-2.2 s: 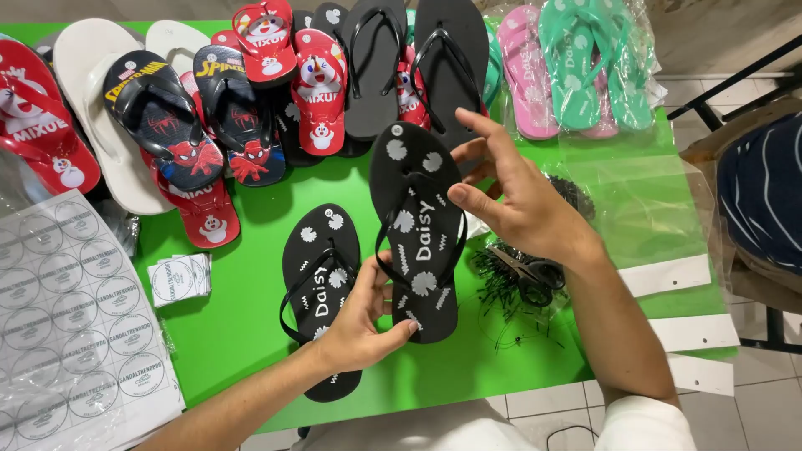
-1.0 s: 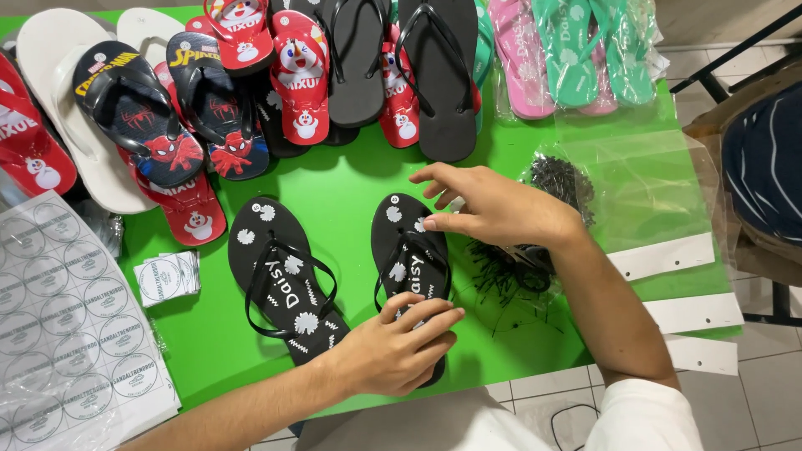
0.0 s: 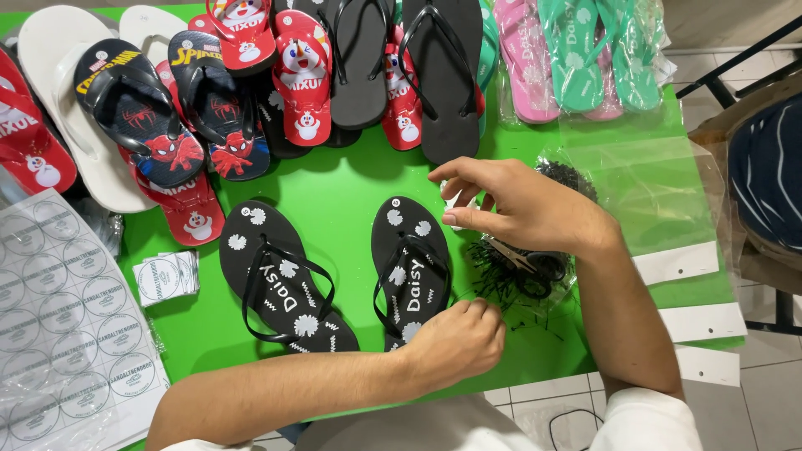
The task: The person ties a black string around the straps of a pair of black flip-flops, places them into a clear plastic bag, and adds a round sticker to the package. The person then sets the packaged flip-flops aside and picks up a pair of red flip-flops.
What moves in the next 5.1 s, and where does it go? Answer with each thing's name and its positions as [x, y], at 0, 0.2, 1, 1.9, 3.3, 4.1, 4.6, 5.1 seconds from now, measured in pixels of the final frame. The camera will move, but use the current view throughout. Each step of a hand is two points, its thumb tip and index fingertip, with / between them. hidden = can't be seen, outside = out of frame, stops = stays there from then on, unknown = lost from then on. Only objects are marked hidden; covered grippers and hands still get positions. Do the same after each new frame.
black Daisy flip-flop: [283, 291] [283, 291] [283, 291] [283, 291] [283, 291] [302, 284] [334, 281] [334, 280]
black-handled scissors: [526, 262] [526, 262] [478, 286] [479, 231] hidden [456, 207] stops
bag of black strings: [539, 238] [539, 238] [512, 263] [509, 206] [519, 177] stops
left hand: [484, 328]/[481, 338] [475, 324]/[476, 327] [424, 281]/[418, 287] [421, 281]/[406, 294] [317, 240]/[309, 248] [331, 266]/[319, 262] [366, 284]/[361, 277] [360, 280]/[340, 297]
right hand: [446, 217]/[429, 184] [444, 219]/[428, 187] [469, 247]/[494, 218] [478, 237]/[495, 165] [447, 257]/[458, 268] [435, 280]/[444, 281] [395, 276]/[390, 274] [444, 237]/[462, 240]

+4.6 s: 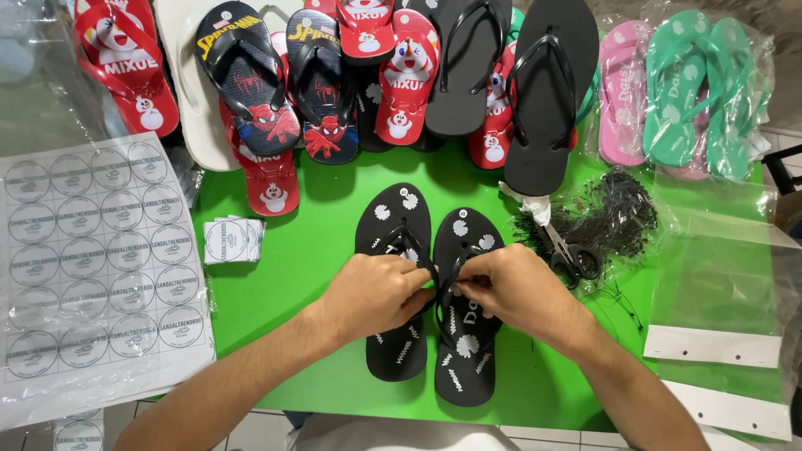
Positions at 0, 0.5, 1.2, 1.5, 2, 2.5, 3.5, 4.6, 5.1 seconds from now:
left hand: [425, 291]/[422, 284] [421, 286]/[398, 298] [421, 295]/[401, 301] [419, 293]/[400, 300] [413, 292]/[390, 301] [417, 293]/[395, 299] [435, 279]/[442, 277] stops
right hand: [462, 292]/[456, 288] [522, 265]/[536, 272] [515, 300]/[529, 308] [552, 298]/[568, 308] [492, 299]/[496, 281] [490, 286]/[500, 284] [457, 278]/[451, 263] [449, 288]/[441, 281] [451, 282]/[443, 281]

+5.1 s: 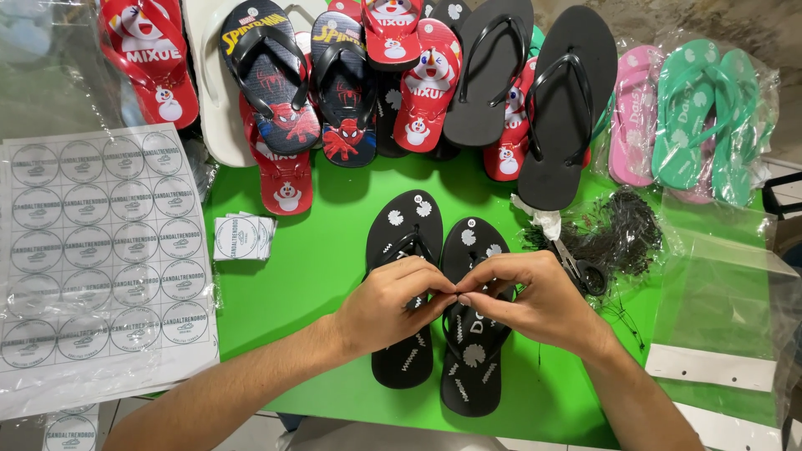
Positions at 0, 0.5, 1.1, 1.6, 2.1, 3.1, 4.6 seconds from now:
left hand: [451, 289]/[453, 291] [448, 288]/[458, 286] [447, 288]/[424, 300] [447, 284]/[406, 306] [448, 283]/[407, 305] [456, 278]/[413, 300] [443, 280]/[450, 288]
right hand: [467, 296]/[460, 294] [466, 295]/[464, 295] [465, 292]/[462, 294] [464, 290]/[459, 290] [464, 289]/[458, 291] [469, 282]/[463, 288] [464, 279]/[461, 279]

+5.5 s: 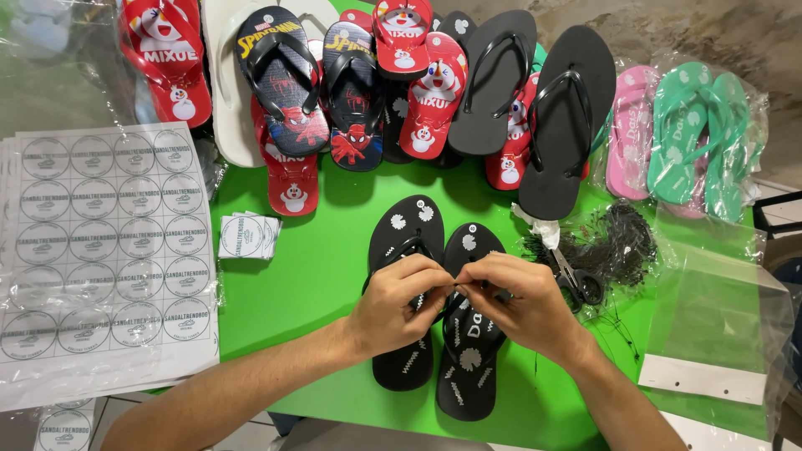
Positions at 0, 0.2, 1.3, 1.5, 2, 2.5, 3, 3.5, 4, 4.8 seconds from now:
clear plastic bag: hidden hidden outside outside outside outside [375, 118] [490, 197] [457, 218] [462, 203]
left hand: [444, 282]/[457, 290] [449, 283]/[452, 290] [273, 257]/[244, 211] [96, 304]/[98, 252] [54, 304]/[52, 284] outside [393, 213]/[401, 203] [489, 302]/[486, 293] [484, 354]/[463, 346] [357, 318]/[342, 311]
right hand: [466, 282]/[458, 284] [467, 281]/[461, 284] [473, 315]/[473, 302] [474, 321]/[474, 308] [476, 323]/[476, 308] [479, 329]/[478, 306] [491, 300]/[483, 280] [539, 234]/[562, 203] [537, 223]/[527, 198] [529, 223]/[547, 174]

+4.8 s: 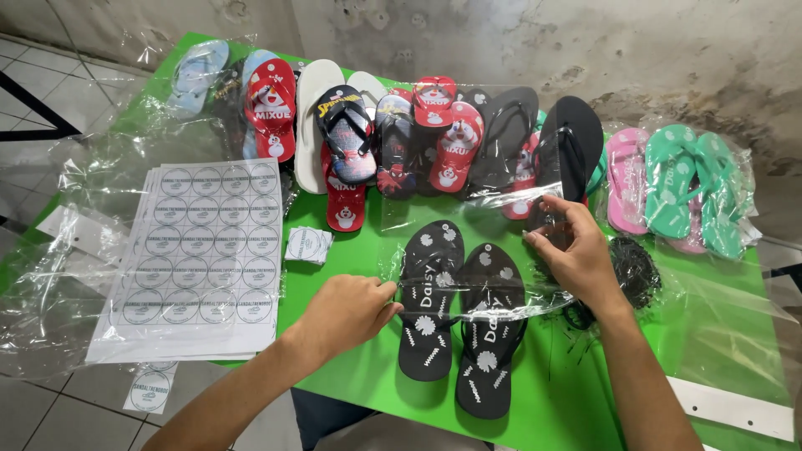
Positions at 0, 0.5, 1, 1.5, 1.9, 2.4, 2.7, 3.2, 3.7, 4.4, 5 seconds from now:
black Daisy flip-flop: [490, 330] [490, 330] [490, 330] [484, 323] [481, 325] [443, 366] [443, 389] [458, 385] [480, 372] [478, 348] [483, 324]
black Daisy flip-flop: [429, 301] [429, 301] [429, 301] [429, 301] [423, 297] [386, 364] [397, 399] [408, 406] [434, 402] [443, 348] [435, 314]
clear plastic bag: [474, 200] [464, 195] [462, 187] [466, 184] [466, 185] [465, 211] [460, 219] [490, 231] [490, 214] [511, 212] [490, 213]
left hand: [391, 309]/[380, 302] [408, 289]/[406, 281] [389, 264]/[399, 272] [406, 255]/[422, 231] [401, 254]/[413, 223] [385, 241]/[398, 214] [380, 241]/[397, 216] [408, 288]/[445, 273] [400, 279]/[441, 263] [392, 317]/[449, 294] [432, 356]/[474, 334]
right hand: [532, 234]/[545, 197] [616, 185]/[622, 160] [526, 363]/[518, 350] [434, 356]/[448, 314] [419, 341]/[446, 300] [397, 425]/[414, 372] outside/[431, 412] outside/[457, 423] [493, 450]/[489, 392] [478, 416]/[495, 358] [444, 381]/[462, 322]

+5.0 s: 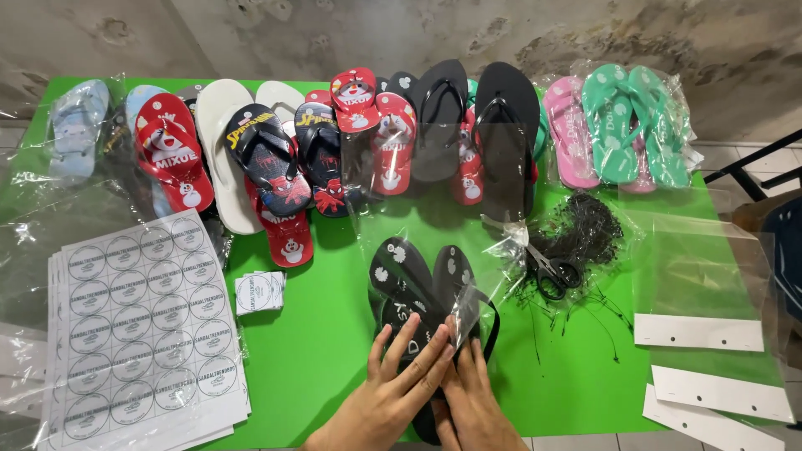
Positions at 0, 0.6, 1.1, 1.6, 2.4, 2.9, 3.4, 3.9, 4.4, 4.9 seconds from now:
black Daisy flip-flop: [462, 323] [445, 309] [476, 290] [475, 293] [488, 314] [465, 313] [452, 285] [470, 316] stops
black Daisy flip-flop: [411, 328] [389, 312] [421, 273] [413, 282] [420, 304] [407, 314] [392, 281] [414, 297] [410, 291] [409, 292]
clear plastic bag: [432, 238] [391, 256] [411, 255] [406, 257] [417, 281] [414, 289] [460, 285] [440, 283] [431, 280] [426, 280]
left hand: [417, 382]/[452, 352] [429, 387]/[455, 352] [463, 429]/[473, 378] [475, 359]/[464, 335] [486, 264]/[482, 268] [522, 302]/[509, 295] [553, 355]/[541, 343] [465, 429]/[448, 439] [471, 417]/[481, 396] [453, 419]/[462, 368]
right hand: [435, 401]/[439, 339] [406, 385]/[405, 326] [422, 343]/[433, 294] [431, 349]/[430, 299] [437, 360]/[434, 321] [446, 376]/[417, 342] [466, 327]/[484, 324] [464, 385]/[446, 344] [519, 377]/[495, 341] [510, 353]/[516, 350]

